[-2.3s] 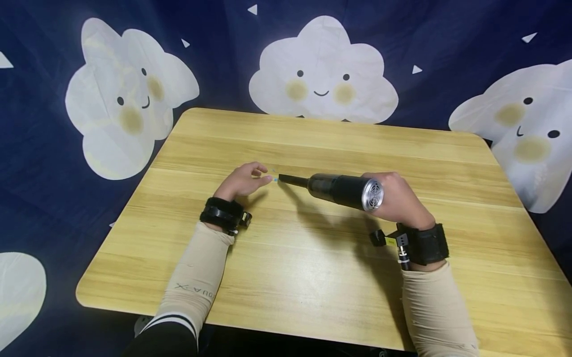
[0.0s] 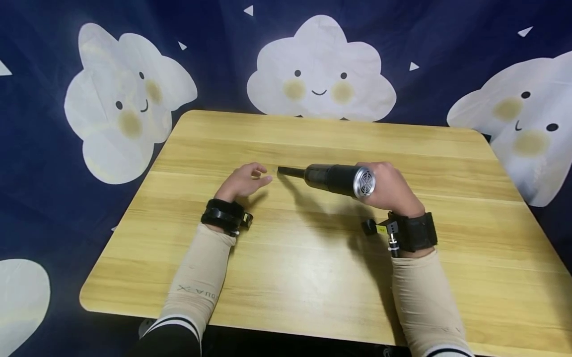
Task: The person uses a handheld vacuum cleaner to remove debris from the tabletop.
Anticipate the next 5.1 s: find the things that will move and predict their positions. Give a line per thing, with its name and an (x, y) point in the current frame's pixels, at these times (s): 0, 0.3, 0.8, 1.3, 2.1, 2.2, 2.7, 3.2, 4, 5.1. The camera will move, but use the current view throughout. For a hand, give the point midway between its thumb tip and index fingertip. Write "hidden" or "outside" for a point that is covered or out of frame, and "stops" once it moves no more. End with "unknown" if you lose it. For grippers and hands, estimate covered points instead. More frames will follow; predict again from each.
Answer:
black handheld vacuum cleaner: (336, 178) (329, 175) (327, 176) (327, 177) (366, 142) (380, 135) (389, 146) (392, 146) (417, 145) (406, 151)
right hand: (355, 186) (349, 184) (346, 184) (346, 186) (367, 159) (372, 155) (373, 167) (376, 166) (402, 158) (396, 163)

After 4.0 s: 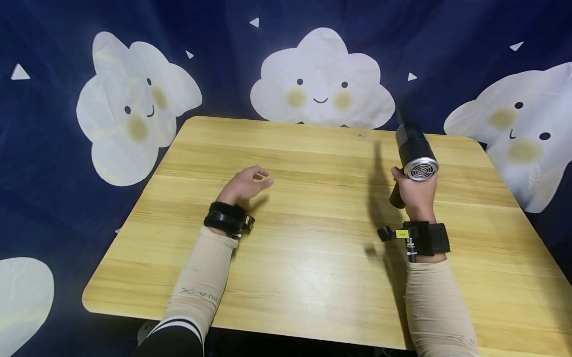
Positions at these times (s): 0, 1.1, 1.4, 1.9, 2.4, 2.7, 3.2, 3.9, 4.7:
black handheld vacuum cleaner: (415, 151) (405, 156) (399, 155) (394, 155) (391, 157) (390, 161) (387, 161) (385, 158) (382, 154)
right hand: (401, 163) (395, 168) (390, 169) (385, 169) (385, 175) (390, 178) (391, 178) (392, 175) (389, 171)

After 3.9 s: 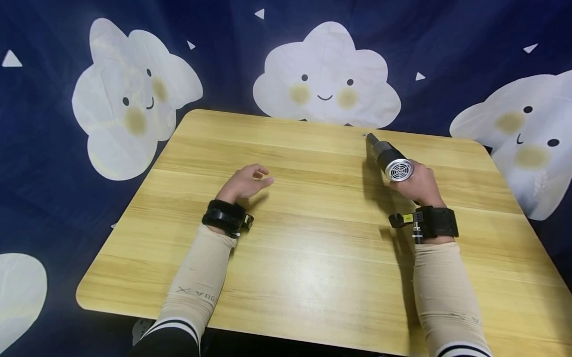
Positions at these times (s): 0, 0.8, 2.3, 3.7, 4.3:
black handheld vacuum cleaner: (391, 160) (387, 156) (418, 157) (381, 193) (376, 201)
right hand: (396, 177) (394, 173) (400, 177) (396, 209) (390, 216)

